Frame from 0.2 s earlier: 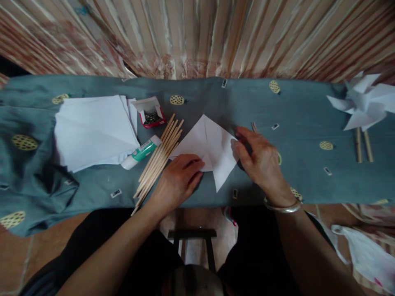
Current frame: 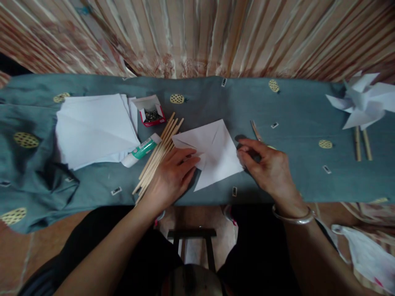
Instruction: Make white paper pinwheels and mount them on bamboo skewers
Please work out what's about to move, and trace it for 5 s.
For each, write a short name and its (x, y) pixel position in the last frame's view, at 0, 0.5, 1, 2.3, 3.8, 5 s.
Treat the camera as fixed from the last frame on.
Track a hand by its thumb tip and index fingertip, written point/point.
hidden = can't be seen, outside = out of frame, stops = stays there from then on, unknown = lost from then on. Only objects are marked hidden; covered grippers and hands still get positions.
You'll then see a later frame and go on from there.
left hand: (193, 167)/(201, 161) (212, 189)/(213, 179) (209, 185)/(211, 182) (208, 185)/(212, 179) (207, 185)/(211, 181) (205, 182)/(210, 176)
right hand: (242, 151)/(237, 141) (237, 169)/(227, 161) (230, 175)/(225, 169) (216, 162)/(213, 161) (211, 166)/(204, 162) (242, 141)/(235, 125)

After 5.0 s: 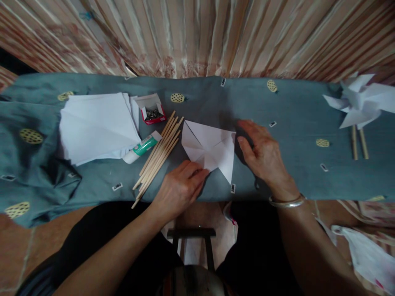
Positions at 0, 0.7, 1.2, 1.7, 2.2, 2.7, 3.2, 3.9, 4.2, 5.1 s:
white paper pinwheel: (209, 150) (213, 158) (215, 159) stops
left hand: (203, 179)/(209, 173) (193, 169)/(201, 166) (199, 168)/(209, 168) (220, 188)/(221, 181) (215, 190)/(217, 187) (215, 194)/(221, 185) (214, 193)/(218, 187) (215, 193)/(220, 187) (215, 193)/(220, 187) (215, 191)/(217, 189)
right hand: (240, 139)/(234, 124) (246, 168)/(240, 160) (246, 181)/(242, 182) (248, 175)/(240, 170) (232, 180)/(229, 177) (224, 173)/(222, 175) (223, 172)/(222, 173) (224, 172)/(221, 174) (225, 175)/(215, 169) (223, 177)/(213, 166)

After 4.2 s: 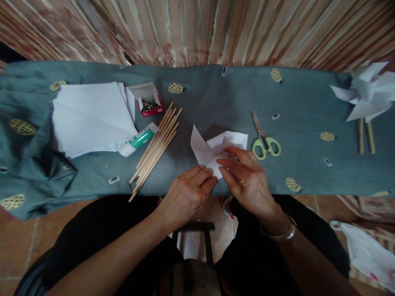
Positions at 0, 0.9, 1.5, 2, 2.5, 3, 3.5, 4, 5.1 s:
white paper pinwheel: (216, 153) (216, 153) (215, 154) (216, 154) (212, 157) (216, 161) (214, 158) (212, 155) (213, 155)
left hand: (214, 186)/(219, 181) (213, 185)/(215, 182) (212, 187)/(214, 184) (213, 186)/(214, 183) (192, 164)/(197, 162) (219, 193)/(220, 183) (214, 187)/(218, 182) (212, 188)/(220, 178) (214, 191)/(218, 185)
right hand: (224, 169)/(214, 163) (222, 170)/(212, 160) (224, 170)/(211, 158) (236, 157)/(223, 141) (238, 152)/(237, 136) (240, 165)/(237, 149) (238, 175)/(230, 169) (222, 169)/(216, 167) (219, 171)/(215, 165)

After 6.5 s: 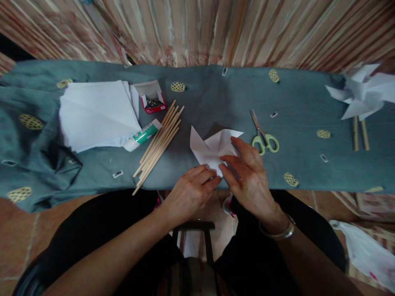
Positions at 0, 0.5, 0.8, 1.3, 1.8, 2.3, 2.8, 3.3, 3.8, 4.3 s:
white paper pinwheel: (215, 150) (215, 150) (215, 150) (215, 150) (214, 149) (214, 150) (211, 158) stops
left hand: (216, 187)/(222, 183) (215, 185)/(221, 181) (214, 185)/(221, 181) (215, 185)/(221, 181) (216, 185)/(220, 181) (216, 185)/(220, 180) (192, 157)/(200, 150) (190, 148)/(197, 143) (182, 132)/(190, 128) (187, 134)/(194, 131)
right hand: (223, 166)/(217, 159) (223, 167)/(216, 159) (222, 167)/(217, 162) (222, 168)/(216, 163) (221, 168)/(215, 160) (222, 165)/(212, 160) (223, 164)/(210, 159) (221, 165)/(210, 159) (220, 164)/(211, 159) (218, 160)/(213, 158)

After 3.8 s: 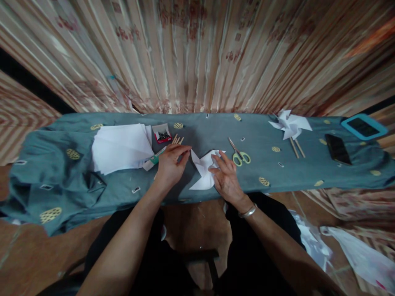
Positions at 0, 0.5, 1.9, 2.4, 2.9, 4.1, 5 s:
bunch of bamboo skewers: (172, 146) (172, 146) (172, 146) (172, 146) (160, 178) (173, 165) (165, 165)
left hand: (188, 152)/(192, 150) (191, 154)/(195, 152) (186, 166)/(191, 163) (206, 225)/(214, 222) (149, 209)/(150, 190) (174, 188)/(171, 175) (196, 152)/(194, 143)

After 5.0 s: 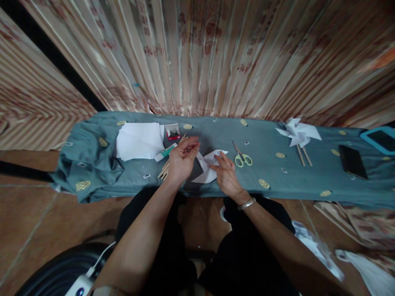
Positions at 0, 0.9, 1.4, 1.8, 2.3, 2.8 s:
white paper pinwheel: (209, 166) (211, 166) (211, 161) (217, 154) (215, 156) (217, 153)
left hand: (199, 147)/(198, 139) (209, 149)/(209, 142) (205, 143)/(204, 135) (220, 155)/(214, 146) (219, 163)/(216, 158) (221, 156)/(217, 149)
right hand: (218, 170)/(208, 168) (217, 171)/(208, 167) (221, 168)/(211, 160) (228, 165)/(219, 156) (225, 167)/(215, 160) (228, 159)/(232, 146)

